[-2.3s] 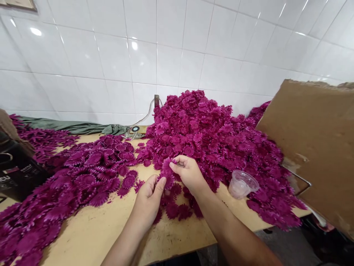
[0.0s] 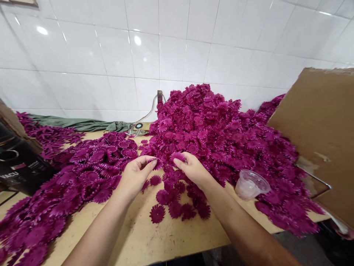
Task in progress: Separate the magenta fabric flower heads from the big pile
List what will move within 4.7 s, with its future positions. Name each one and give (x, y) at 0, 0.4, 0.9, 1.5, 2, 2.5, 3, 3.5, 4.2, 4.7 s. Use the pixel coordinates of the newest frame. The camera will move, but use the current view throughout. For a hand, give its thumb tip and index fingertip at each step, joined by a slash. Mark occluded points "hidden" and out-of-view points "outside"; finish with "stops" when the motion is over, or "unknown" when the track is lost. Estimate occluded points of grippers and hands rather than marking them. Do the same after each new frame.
stack of magenta fabric flower heads: (153, 161) (160, 171) (162, 176) (161, 179) (158, 188) (158, 181) (152, 193) (155, 186) (150, 161) (160, 169)
left hand: (161, 162)/(159, 161) (164, 164)/(159, 175) (163, 176)/(156, 188) (162, 173)/(161, 185) (162, 187)/(154, 199) (159, 176)/(156, 189) (156, 189)/(152, 197) (158, 182)/(153, 195) (156, 161)/(152, 164) (163, 165)/(161, 178)
right hand: (172, 159)/(176, 161) (156, 177)/(157, 171) (170, 159)/(165, 163) (160, 177)/(157, 178) (180, 151)/(176, 147) (160, 179)/(161, 177) (183, 150)/(182, 149) (173, 154)/(180, 165) (170, 160)/(172, 160) (164, 165)/(162, 168)

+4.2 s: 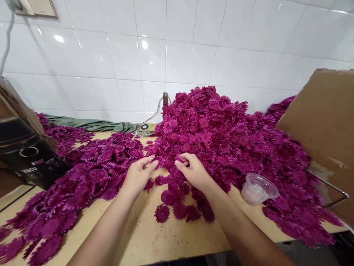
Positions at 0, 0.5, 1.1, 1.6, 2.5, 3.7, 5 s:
stack of magenta fabric flower heads: (155, 162) (165, 169) (163, 187) (164, 178) (156, 177) (165, 185) (163, 177)
left hand: (161, 162)/(157, 165) (168, 166)/(166, 178) (169, 183)/(166, 189) (167, 171)/(164, 187) (160, 172)/(156, 183) (167, 183)/(166, 188) (168, 178)/(161, 191)
right hand: (174, 161)/(177, 161) (169, 166)/(166, 168) (184, 150)/(180, 148) (162, 183)/(161, 179) (170, 165)/(169, 156) (174, 161)/(182, 169) (167, 174)/(169, 175)

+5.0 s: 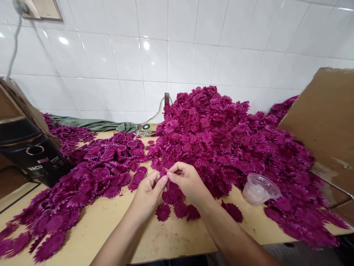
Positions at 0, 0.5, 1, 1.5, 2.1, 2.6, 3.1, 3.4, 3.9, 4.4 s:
stack of magenta fabric flower heads: (165, 176) (160, 184) (163, 180) (163, 180) (160, 186) (156, 188) (161, 183) (165, 180) (164, 180) (163, 186)
left hand: (169, 177)/(163, 189) (159, 180)/(156, 189) (167, 179)/(161, 189) (170, 184)/(165, 193) (163, 179)/(158, 196) (160, 189)/(157, 199) (163, 174)/(159, 191) (166, 177)/(155, 192) (165, 177)/(157, 190) (163, 190)/(163, 196)
right hand: (168, 172)/(171, 174) (185, 150)/(182, 151) (166, 177)/(165, 174) (170, 170)/(171, 172) (165, 181)/(166, 187) (188, 155)/(188, 152) (163, 184)/(163, 185) (173, 163)/(174, 168) (172, 159)/(175, 163) (183, 154)/(182, 150)

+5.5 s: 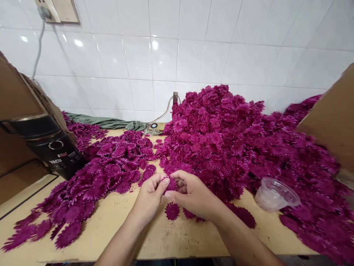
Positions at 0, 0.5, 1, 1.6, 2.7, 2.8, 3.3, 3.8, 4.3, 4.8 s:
stack of magenta fabric flower heads: (170, 184) (173, 181) (171, 177) (174, 191) (166, 179) (170, 179) (174, 179) (174, 174) (186, 172) (185, 176)
left hand: (174, 178)/(168, 188) (176, 179)/(171, 186) (171, 172)/(164, 186) (175, 185)/(167, 196) (169, 179)/(165, 185) (172, 177)/(167, 183) (176, 174)/(169, 190) (175, 178)/(174, 174) (188, 175)/(185, 173) (188, 173)/(184, 176)
right hand: (167, 194)/(166, 185) (178, 171)/(174, 175) (180, 167)/(179, 164) (200, 153)/(200, 155) (196, 160)/(194, 155) (189, 167)/(186, 162) (176, 175)/(178, 178) (185, 166)/(191, 168) (183, 176)/(189, 169) (179, 184)/(188, 174)

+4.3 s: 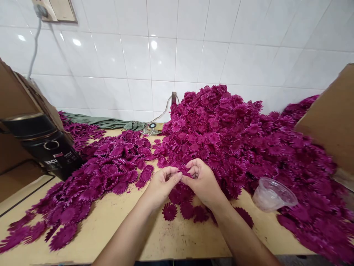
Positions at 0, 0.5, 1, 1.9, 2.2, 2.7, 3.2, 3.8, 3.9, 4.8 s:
stack of magenta fabric flower heads: (184, 172) (182, 176) (180, 178) (184, 174) (194, 209) (193, 179) (191, 177) (191, 176) (193, 174) (185, 199)
left hand: (186, 175)/(182, 173) (185, 174)/(181, 176) (180, 170)/(177, 173) (176, 164)/(178, 172) (152, 152)/(153, 157) (185, 173)/(187, 173) (185, 173)/(189, 176) (184, 170)/(188, 169) (190, 175)/(193, 174) (161, 148)/(164, 151)
right hand: (180, 177)/(187, 169) (177, 184)/(185, 174) (179, 184)/(185, 175) (185, 180)/(186, 175) (196, 205)/(193, 192) (195, 177)/(197, 181) (189, 177)/(187, 180) (190, 175)/(191, 176) (189, 176)/(191, 177) (185, 189)/(188, 191)

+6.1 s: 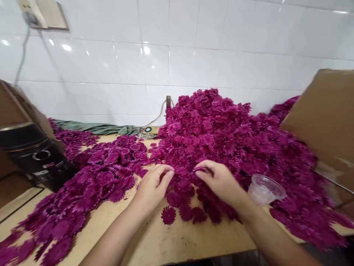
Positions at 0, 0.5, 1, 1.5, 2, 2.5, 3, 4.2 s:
stack of magenta fabric flower heads: (198, 171) (265, 183) (267, 181) (272, 168) (194, 177) (181, 178) (180, 178) (183, 177)
left hand: (171, 172)/(174, 176) (172, 200)/(172, 200) (176, 197)/(174, 208) (182, 197)/(182, 205) (188, 181)/(189, 185) (184, 180)/(181, 181) (176, 171)/(178, 178) (170, 177)/(181, 170)
right hand: (199, 171)/(195, 171) (265, 183)/(264, 185) (268, 182)/(263, 185) (273, 166)/(265, 167) (195, 175)/(197, 181) (181, 168)/(186, 182) (180, 177)/(185, 183) (186, 167)/(186, 175)

